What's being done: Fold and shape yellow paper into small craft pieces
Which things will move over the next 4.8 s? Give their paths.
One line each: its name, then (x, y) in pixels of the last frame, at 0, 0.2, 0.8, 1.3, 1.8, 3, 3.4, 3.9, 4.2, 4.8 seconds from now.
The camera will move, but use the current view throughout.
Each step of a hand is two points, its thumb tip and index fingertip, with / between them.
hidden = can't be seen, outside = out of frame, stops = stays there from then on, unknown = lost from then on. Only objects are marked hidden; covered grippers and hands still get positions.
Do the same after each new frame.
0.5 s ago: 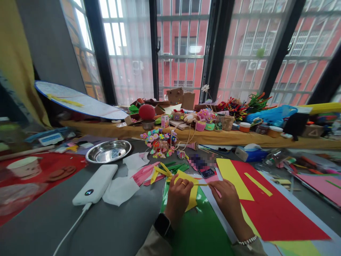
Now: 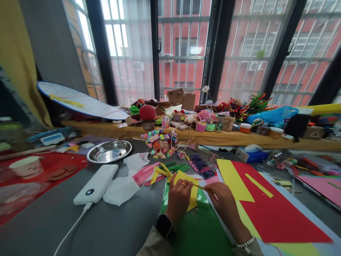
small folded yellow paper: (197, 186) (194, 183) (198, 185) (198, 182) (200, 190) (197, 184) (199, 188) (199, 179) (205, 184) (207, 187)
left hand: (189, 186)/(193, 187) (185, 182)/(188, 184) (193, 187)/(195, 189) (187, 183)/(190, 184) (196, 189)/(198, 192) (189, 182)/(192, 177) (196, 188)/(198, 188) (191, 183)/(193, 182) (200, 186)/(201, 187) (208, 198)/(207, 191)
right hand: (207, 189)/(204, 189) (209, 189)/(205, 189) (215, 185)/(213, 182) (212, 187)/(209, 187) (204, 191)/(201, 191) (208, 188)/(205, 188) (205, 190)/(201, 186) (217, 182)/(214, 180) (209, 186)/(204, 178) (208, 186)/(203, 183)

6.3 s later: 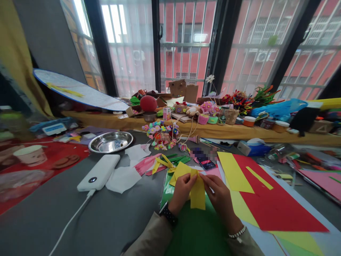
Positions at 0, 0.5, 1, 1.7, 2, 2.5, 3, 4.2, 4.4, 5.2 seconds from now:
small folded yellow paper: (198, 190) (195, 190) (198, 195) (199, 196) (197, 196) (198, 198) (196, 196) (193, 171) (196, 166) (196, 168)
left hand: (199, 175)/(197, 183) (198, 176)/(198, 178) (202, 181)/(200, 189) (203, 182)/(201, 190) (203, 183)/(200, 190) (204, 185)/(199, 193) (202, 182)/(198, 190) (203, 181)/(202, 181) (198, 176)/(197, 181) (199, 175)/(197, 179)
right hand: (205, 183)/(199, 174) (206, 182)/(199, 175) (205, 179)/(202, 180) (204, 178)/(203, 182) (205, 179)/(203, 182) (205, 178)/(206, 184) (204, 179)/(205, 186) (204, 177)/(206, 184) (202, 179)/(205, 186) (210, 179)/(205, 171)

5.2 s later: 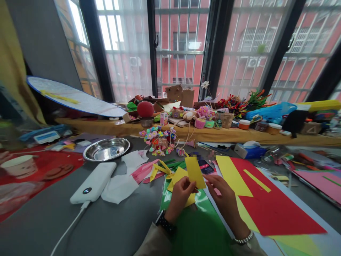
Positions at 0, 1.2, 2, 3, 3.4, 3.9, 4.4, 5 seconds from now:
left hand: (197, 181)/(196, 185) (199, 185)/(196, 185) (201, 189)/(194, 181) (201, 188)/(194, 181) (197, 184)/(190, 179) (198, 185)/(190, 179) stops
right hand: (209, 184)/(203, 176) (203, 183)/(202, 183) (203, 183)/(203, 177) (202, 187)/(205, 194) (199, 190)/(199, 194) (199, 190)/(201, 196) (200, 187)/(203, 196) (203, 184)/(206, 194)

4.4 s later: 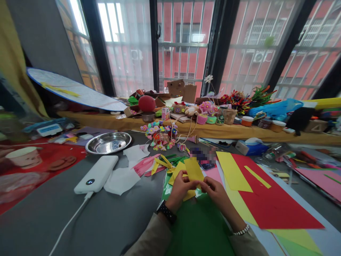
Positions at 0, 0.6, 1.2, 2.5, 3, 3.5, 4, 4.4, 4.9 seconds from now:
small folded yellow paper: (194, 171) (193, 172) (204, 182) (200, 192) (199, 191) (196, 190) (198, 189) (197, 191) (198, 193)
left hand: (199, 180)/(191, 174) (200, 181)/(192, 174) (208, 194)/(199, 180) (201, 182)/(196, 190) (199, 180)/(193, 190) (197, 176)/(191, 186) (202, 182)/(200, 186) (201, 182)/(197, 190) (203, 183)/(197, 191)
right hand: (200, 182)/(203, 190) (204, 178)/(206, 188) (209, 176)/(207, 179) (206, 177)/(205, 179) (206, 180)/(203, 177) (204, 183)/(197, 175) (206, 177)/(206, 177) (204, 180)/(203, 181) (203, 180)/(203, 182)

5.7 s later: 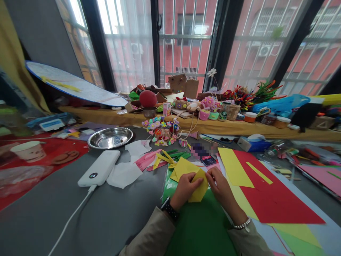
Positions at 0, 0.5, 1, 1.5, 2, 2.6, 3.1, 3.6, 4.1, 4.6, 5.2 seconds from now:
small folded yellow paper: (198, 186) (197, 184) (196, 183) (199, 186) (201, 184) (197, 165) (196, 165) (203, 168) stops
left hand: (203, 178)/(196, 185) (202, 177)/(197, 183) (200, 175)/(195, 182) (204, 180)/(199, 186) (204, 177)/(201, 183) (200, 173)/(200, 175) (196, 169)/(196, 172) (200, 174)/(193, 165) (202, 174)/(196, 165) (203, 177)/(195, 166) (204, 179)/(197, 169)
right hand: (207, 174)/(208, 180) (205, 175)/(205, 183) (205, 175)/(205, 183) (207, 176)/(210, 184) (209, 174)/(211, 179) (204, 175)/(204, 178) (207, 177)/(201, 171) (204, 182)/(202, 181) (205, 175)/(204, 175) (207, 174)/(209, 172) (206, 174)/(205, 178)

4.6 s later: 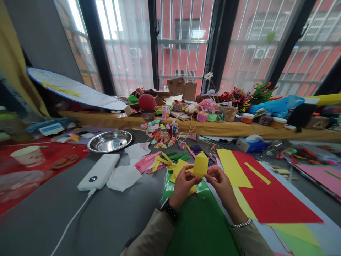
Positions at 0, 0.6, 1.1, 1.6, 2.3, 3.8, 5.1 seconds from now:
small folded yellow paper: (200, 166) (200, 168) (195, 168) (193, 168) (195, 170) (189, 169) (198, 177)
left hand: (202, 179)/(194, 168) (203, 181)/(196, 170) (200, 178)/(193, 169) (198, 175)/(191, 168) (201, 178)/(193, 170) (196, 172)/(188, 166) (194, 172)/(190, 173)
right hand: (206, 175)/(208, 173) (205, 176)/(205, 180) (203, 177)/(203, 181) (200, 179)/(201, 183) (203, 176)/(206, 183) (202, 183)/(201, 180) (207, 174)/(206, 177)

